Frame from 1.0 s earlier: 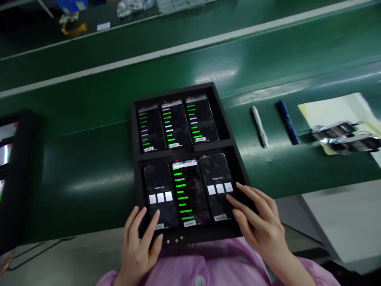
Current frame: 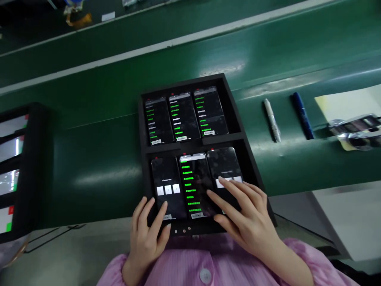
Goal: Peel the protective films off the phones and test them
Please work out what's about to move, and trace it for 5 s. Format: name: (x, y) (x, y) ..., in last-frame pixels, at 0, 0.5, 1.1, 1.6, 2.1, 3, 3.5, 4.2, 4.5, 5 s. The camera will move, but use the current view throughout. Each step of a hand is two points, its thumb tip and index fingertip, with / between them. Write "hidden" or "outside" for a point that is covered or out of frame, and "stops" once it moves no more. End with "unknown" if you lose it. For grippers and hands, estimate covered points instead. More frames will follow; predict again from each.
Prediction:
left hand: (163, 220)/(166, 205) (181, 215)/(174, 189) (145, 114)/(149, 111) (144, 138)/(151, 130) (153, 139)/(156, 130) (152, 139)/(157, 132) (151, 140)/(158, 132) (148, 133)/(151, 125) (174, 126)/(183, 121) (168, 130)/(177, 123)
right hand: (217, 208)/(211, 191) (210, 214)/(205, 200) (209, 211)/(204, 200) (210, 211)/(203, 200) (209, 209)/(203, 201) (213, 103)/(208, 104) (220, 117)/(211, 118) (228, 115)/(217, 115) (224, 118)/(216, 118) (223, 119)/(217, 118)

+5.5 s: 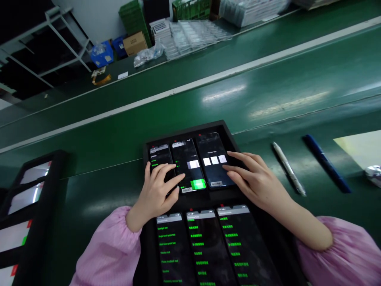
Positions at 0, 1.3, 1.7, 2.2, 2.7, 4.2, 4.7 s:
right hand: (228, 172)/(222, 166) outside/(256, 277) outside outside/(218, 282) outside/(181, 277) (229, 190)/(214, 181) (228, 183)/(218, 175)

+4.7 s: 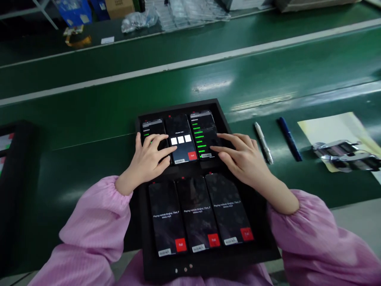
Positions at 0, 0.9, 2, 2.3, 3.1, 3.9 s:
left hand: (166, 154)/(175, 148) (166, 149)/(177, 150) (162, 150)/(175, 148) (130, 156)/(142, 150) (136, 164)/(145, 153) (146, 160)/(156, 154)
right hand: (218, 152)/(209, 148) (189, 173)/(186, 166) (191, 142)/(188, 141) (203, 141)/(196, 137) (188, 159)/(183, 153) (255, 273)/(233, 241)

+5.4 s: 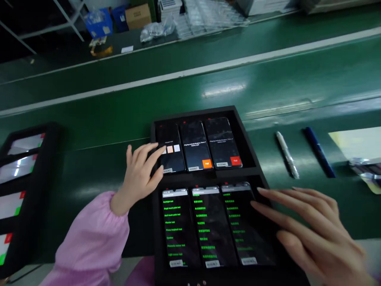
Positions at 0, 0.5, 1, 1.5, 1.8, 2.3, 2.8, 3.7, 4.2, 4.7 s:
left hand: (161, 164)/(166, 151) (155, 174)/(161, 161) (154, 177)/(161, 163) (179, 129)/(186, 122) (177, 141)/(185, 134) (163, 144)/(171, 137) (151, 205)/(166, 188) (187, 214)/(193, 196) (162, 226)/(172, 210) (159, 219)/(167, 203)

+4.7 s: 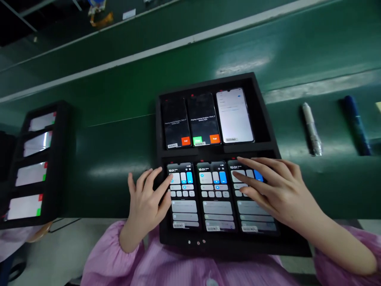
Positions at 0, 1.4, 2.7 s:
left hand: (165, 190)/(173, 176) (161, 151)/(168, 142) (160, 115)/(167, 110)
right hand: (242, 184)/(237, 175) (204, 143)/(201, 139) (198, 100)/(195, 108)

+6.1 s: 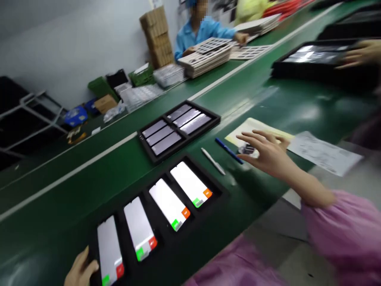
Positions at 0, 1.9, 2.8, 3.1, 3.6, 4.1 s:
clear protective film with barcode label: (190, 184) (203, 207) (194, 207) (193, 193) (194, 190) (196, 191)
left hand: (98, 246)/(96, 240) (171, 217)/(178, 213) (162, 196)/(169, 189) (157, 190)/(157, 187) (166, 181)/(168, 178) (173, 173)/(176, 174)
right hand: (234, 152)/(230, 139) (211, 198)/(207, 206) (208, 194)/(209, 205) (186, 175)/(188, 180) (190, 163)/(187, 164) (190, 163)/(186, 163)

